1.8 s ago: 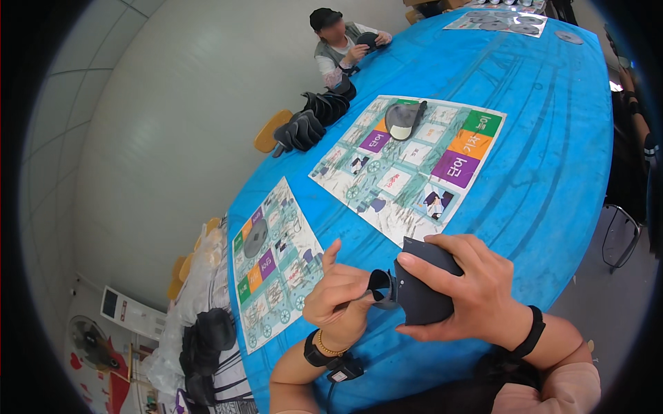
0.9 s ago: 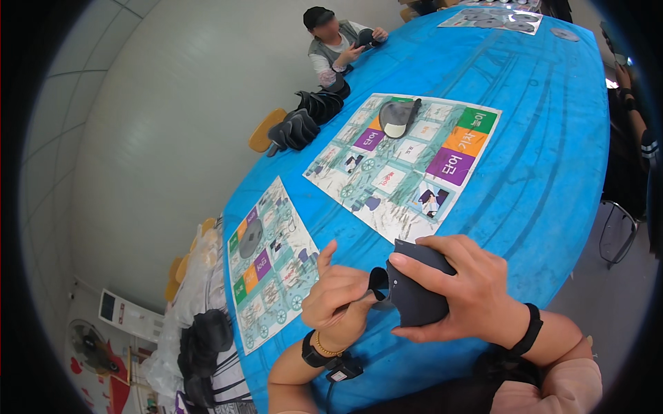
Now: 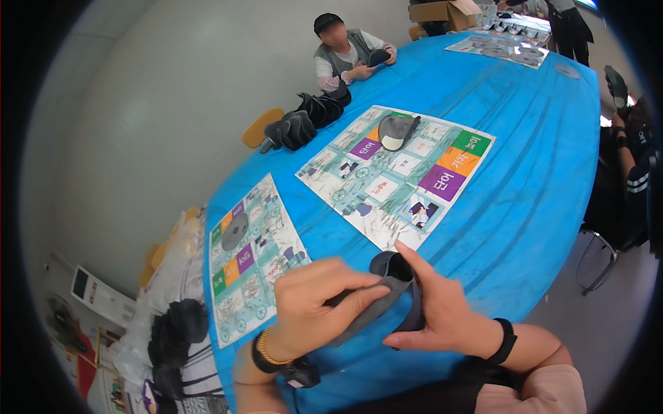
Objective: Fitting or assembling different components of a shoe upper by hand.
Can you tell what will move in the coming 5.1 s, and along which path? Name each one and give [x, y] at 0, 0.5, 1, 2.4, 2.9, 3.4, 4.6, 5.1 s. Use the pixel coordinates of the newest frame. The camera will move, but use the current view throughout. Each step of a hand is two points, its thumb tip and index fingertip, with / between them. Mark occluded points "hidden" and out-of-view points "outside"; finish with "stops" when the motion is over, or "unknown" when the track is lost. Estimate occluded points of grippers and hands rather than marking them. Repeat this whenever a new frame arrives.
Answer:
black and gray shoe heel piece: [388, 293] [414, 318] [433, 328] [432, 329] [432, 338] [441, 337] [456, 260] [455, 199]
left hand: [374, 288]/[367, 278] [427, 292]/[418, 287] [447, 295]/[437, 293] [445, 294]/[433, 292] [451, 297]/[434, 293] [460, 304]/[437, 289] [410, 309]/[414, 300] [408, 207]/[383, 184]
right hand: [378, 341]/[395, 248] [422, 337]/[437, 297] [478, 300]/[477, 285] [470, 294]/[462, 285] [443, 316]/[436, 284] [447, 315]/[439, 287] [478, 251]/[465, 230] [471, 204]/[451, 189]

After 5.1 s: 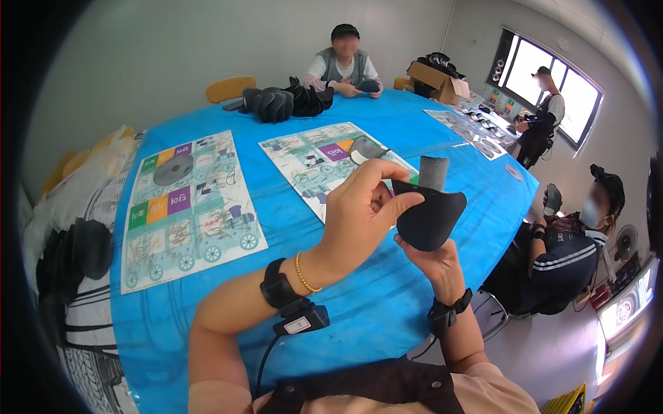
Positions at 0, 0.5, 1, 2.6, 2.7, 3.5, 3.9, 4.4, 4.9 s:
black and gray shoe heel piece: [429, 210] [432, 216] [402, 218] [397, 224] [397, 224] [394, 228] [394, 237] stops
left hand: [413, 198]/[403, 176] [405, 217]/[407, 198] [363, 245]/[370, 231] [367, 213]/[361, 165] [367, 213]/[361, 162] [378, 225]/[386, 171] [372, 256]/[385, 195] [366, 256]/[365, 219] [364, 257]/[368, 225]
right hand: [426, 223]/[413, 208] [424, 223]/[414, 213] [418, 213]/[402, 201] [395, 234]/[381, 215] [397, 237]/[381, 215] [397, 242]/[387, 223] [387, 236]/[378, 223] [388, 232]/[376, 221] [388, 239]/[376, 222]

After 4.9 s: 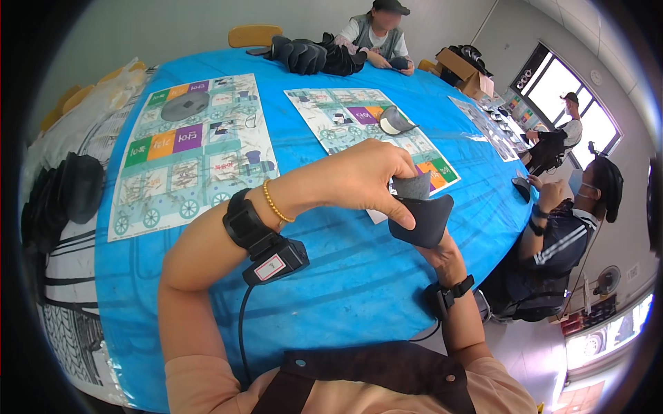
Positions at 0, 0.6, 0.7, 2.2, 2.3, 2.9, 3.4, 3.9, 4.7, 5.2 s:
black and gray shoe heel piece: [423, 213] [424, 215] [424, 215] [413, 242] [406, 257] [400, 264] [422, 275] [416, 278] [560, 169] [452, 196]
left hand: [406, 228]/[410, 196] [407, 224]/[407, 195] [407, 224]/[406, 195] [371, 242]/[387, 242] [355, 251]/[372, 257] [398, 291]/[414, 273] [453, 260]/[446, 276] [412, 250]/[402, 275] [328, 245]/[339, 238] [376, 226]/[379, 196]
right hand: [418, 214]/[402, 195] [421, 213]/[404, 195] [420, 212]/[404, 195] [426, 249]/[434, 217] [424, 263]/[429, 231] [426, 282]/[425, 249] [431, 291]/[438, 259] [424, 297]/[434, 258] [569, 190]/[577, 177] [475, 222]/[477, 202]

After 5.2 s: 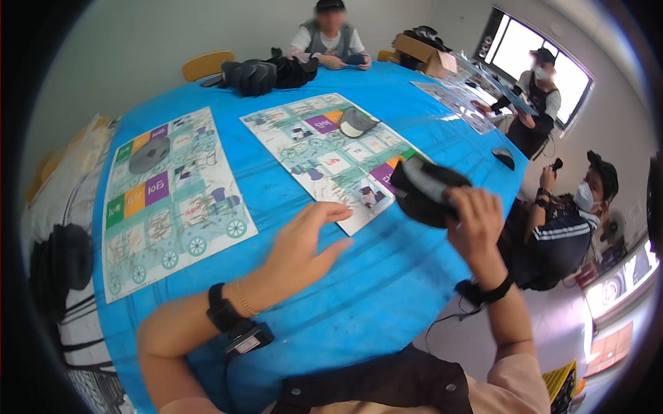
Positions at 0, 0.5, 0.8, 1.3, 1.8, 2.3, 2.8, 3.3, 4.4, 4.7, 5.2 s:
black and gray shoe heel piece: [427, 190] [402, 232] [404, 240] [406, 239] [405, 238] [407, 243] [404, 248] [395, 255] [392, 250] [390, 249] [395, 259]
left hand: [347, 242]/[345, 211] [391, 215]/[397, 192] [389, 229]/[388, 206] [383, 266]/[389, 244] [390, 275]/[406, 257] [390, 271]/[406, 255] [394, 288]/[403, 265] [382, 294]/[397, 279] [396, 294]/[400, 291] [397, 295]/[398, 290] [372, 285]/[381, 274]
right hand: [457, 212]/[455, 192] [426, 246]/[418, 233] [427, 258]/[419, 245] [430, 261]/[424, 242] [428, 264]/[422, 238] [427, 276]/[427, 242] [422, 255]/[421, 241] [420, 271]/[412, 258] [419, 280]/[411, 262] [419, 278]/[410, 259] [418, 274]/[411, 261]

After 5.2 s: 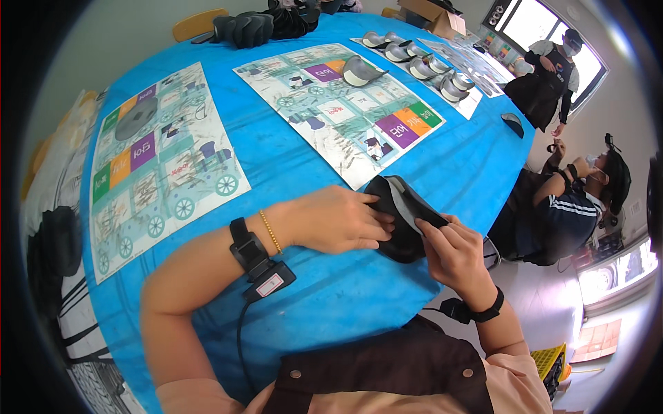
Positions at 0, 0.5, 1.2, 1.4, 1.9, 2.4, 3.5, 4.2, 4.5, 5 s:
black and gray shoe heel piece: [401, 217] [400, 219] [406, 212] [409, 203] [411, 179] [422, 128] [370, 176] [371, 182] [376, 191] [371, 203]
left hand: [377, 245]/[385, 234] [369, 229]/[375, 216] [388, 185]/[379, 181] [384, 171]/[378, 177] [388, 158]/[384, 162] [375, 114]/[385, 106] [358, 180]/[367, 153] [352, 185]/[362, 164] [351, 197]/[366, 175] [357, 207]/[370, 177]
right hand: [425, 234]/[419, 220] [426, 234]/[419, 220] [444, 218]/[439, 204] [449, 213]/[439, 198] [454, 187]/[447, 169] [448, 156]/[447, 142] [393, 188]/[391, 178] [392, 196]/[392, 191] [390, 215]/[388, 212] [388, 228]/[376, 221]

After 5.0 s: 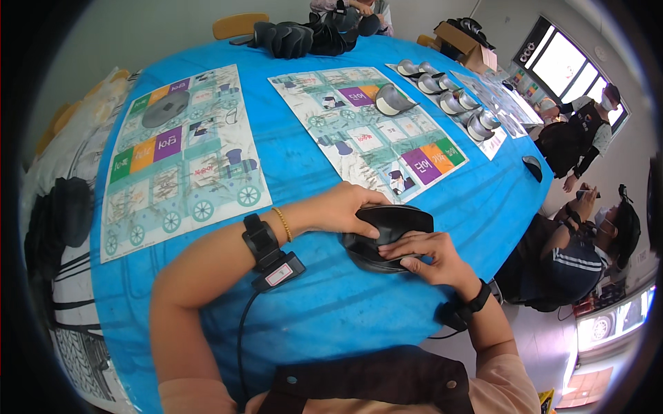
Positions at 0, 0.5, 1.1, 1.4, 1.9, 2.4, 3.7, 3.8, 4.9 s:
black and gray shoe heel piece: [387, 236] [391, 259] [388, 264] [387, 264] [386, 270] [396, 252] [358, 180] [358, 180] [382, 194]
left hand: [373, 238]/[390, 210] [368, 264]/[398, 238] [360, 266]/[370, 250] [357, 265]/[370, 249] [362, 270]/[368, 253] [373, 249]/[380, 231] [339, 145]/[325, 161] [339, 144]/[324, 161] [360, 194]/[365, 157]
right hand: [400, 263]/[390, 255] [394, 294]/[376, 281] [393, 297]/[373, 283] [392, 303]/[373, 284] [371, 325]/[374, 291] [436, 282]/[457, 250] [379, 202]/[386, 180] [379, 204]/[386, 180] [383, 184]/[372, 176]

